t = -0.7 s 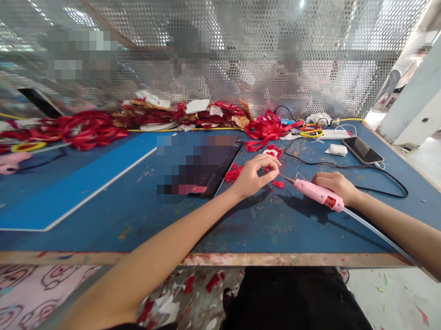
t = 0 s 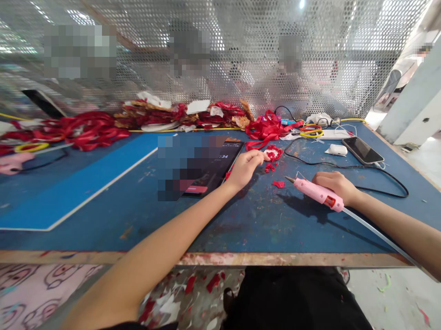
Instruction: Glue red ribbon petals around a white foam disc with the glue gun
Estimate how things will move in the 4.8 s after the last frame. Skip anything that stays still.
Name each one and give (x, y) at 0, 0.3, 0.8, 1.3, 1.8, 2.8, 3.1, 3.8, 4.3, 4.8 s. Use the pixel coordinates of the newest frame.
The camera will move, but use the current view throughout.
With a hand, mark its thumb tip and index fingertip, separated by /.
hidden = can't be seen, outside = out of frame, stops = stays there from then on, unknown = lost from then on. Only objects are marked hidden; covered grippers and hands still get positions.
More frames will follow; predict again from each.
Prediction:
pink hot glue gun: (320, 194) (318, 194) (318, 194) (319, 195) (318, 196) (316, 197) (316, 196) (316, 196) (314, 196) (320, 168)
left hand: (262, 158)/(260, 166) (251, 146)/(251, 152) (267, 154)/(264, 166) (285, 184)/(287, 158) (265, 148)/(281, 148) (274, 170)/(265, 173) (278, 165)/(270, 168) (273, 160)/(272, 150) (260, 150)/(265, 151) (268, 150)/(269, 151)
right hand: (315, 191)/(317, 194) (315, 191)/(318, 194) (316, 193)/(318, 194) (314, 195)/(319, 196) (314, 194)/(318, 196) (314, 193)/(317, 196) (314, 193)/(317, 196) (314, 192)/(317, 196) (313, 192)/(314, 195) (324, 176)/(320, 160)

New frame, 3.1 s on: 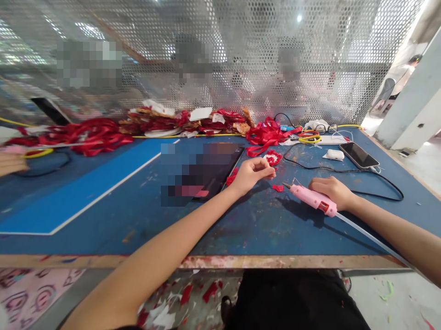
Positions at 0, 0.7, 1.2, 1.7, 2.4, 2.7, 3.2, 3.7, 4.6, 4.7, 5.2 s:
pink hot glue gun: (314, 200) (314, 200) (313, 200) (318, 172) (324, 173) stops
left hand: (277, 170)/(270, 173) (272, 165)/(272, 156) (261, 156)/(266, 156) (268, 155)/(269, 157) (263, 162)/(297, 171) (298, 199)/(301, 179) (297, 187)/(303, 196) (305, 199)/(298, 213) (295, 193)/(287, 204) (280, 178)/(268, 195) (267, 178)/(280, 177)
right hand: (312, 197)/(316, 200) (312, 196)/(316, 200) (311, 196)/(313, 199) (322, 181)/(318, 165) (299, 204)/(295, 210) (300, 192)/(301, 200) (301, 188)/(304, 197) (300, 197)/(303, 204) (305, 192)/(322, 204) (309, 181)/(321, 194) (315, 174)/(316, 180)

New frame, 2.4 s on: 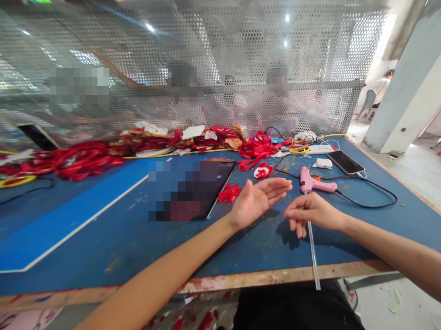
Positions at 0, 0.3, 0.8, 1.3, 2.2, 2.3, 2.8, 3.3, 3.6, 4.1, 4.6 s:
pink hot glue gun: (311, 182) (311, 182) (311, 182) (311, 182) (311, 182) (311, 182) (311, 182) (307, 181) (307, 180) (306, 179) (296, 187)
red ribbon petal: (269, 200) (269, 200) (269, 200) (269, 200) (269, 200) (269, 200) (269, 200) (269, 200) (269, 200) (267, 187) (264, 186)
left hand: (250, 177)/(284, 182) (288, 209)/(291, 188) (285, 198)/(293, 206) (294, 209)/(290, 223) (285, 204)/(278, 215) (270, 190)/(259, 207) (259, 190)/(271, 188) (275, 197)/(272, 200) (270, 188)/(269, 181) (268, 183)/(268, 186) (261, 180)/(268, 185)
right hand: (287, 215)/(285, 220) (288, 203)/(291, 210) (290, 198)/(294, 206) (289, 207)/(294, 214) (294, 202)/(312, 212) (298, 191)/(311, 202) (305, 182)/(306, 188) (308, 179)/(308, 185) (307, 189)/(308, 182) (312, 187)/(311, 181) (303, 194)/(300, 187)

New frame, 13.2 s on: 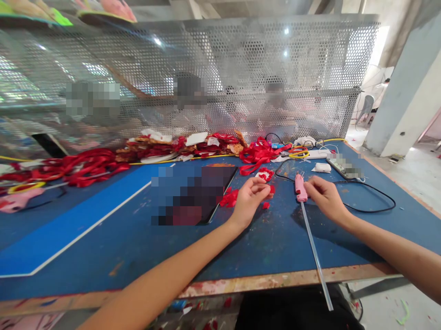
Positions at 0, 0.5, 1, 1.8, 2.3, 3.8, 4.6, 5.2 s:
red ribbon petal: (271, 190) (284, 202) (285, 204) (287, 203) (288, 205) hidden hidden (313, 186)
left hand: (271, 188)/(263, 184) (284, 201)/(275, 191) (286, 201)/(276, 193) (287, 208)/(280, 195) (286, 207)/(280, 196) (290, 236)/(294, 228) (275, 201)/(280, 204) (263, 186)/(264, 183)
right hand: (303, 184)/(310, 196) (293, 205)/(287, 208) (290, 206)/(290, 207) (295, 206)/(301, 208) (294, 207)/(301, 211) (290, 244)/(298, 243) (312, 181)/(312, 186) (308, 186)/(308, 189)

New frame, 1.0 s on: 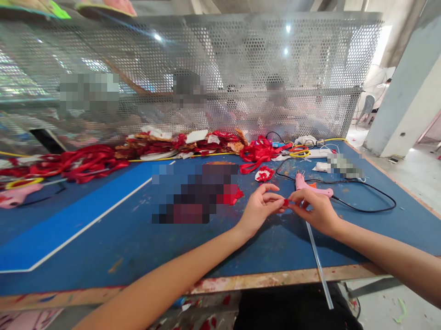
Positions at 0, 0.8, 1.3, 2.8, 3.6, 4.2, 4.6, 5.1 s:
red ribbon petal: (286, 203) (288, 202) (288, 204) hidden hidden (314, 185) (313, 186) hidden
left hand: (287, 200)/(276, 192) (287, 207)/(281, 194) (287, 206)/(280, 195) (290, 235)/(294, 227) (275, 200)/(280, 203) (264, 184)/(265, 182) (263, 181)/(263, 181) (260, 176)/(262, 177)
right hand: (291, 205)/(291, 206) (295, 205)/(301, 207) (295, 206)/(301, 210) (291, 242)/(299, 242) (313, 180)/(312, 185) (309, 185)/(309, 188) stops

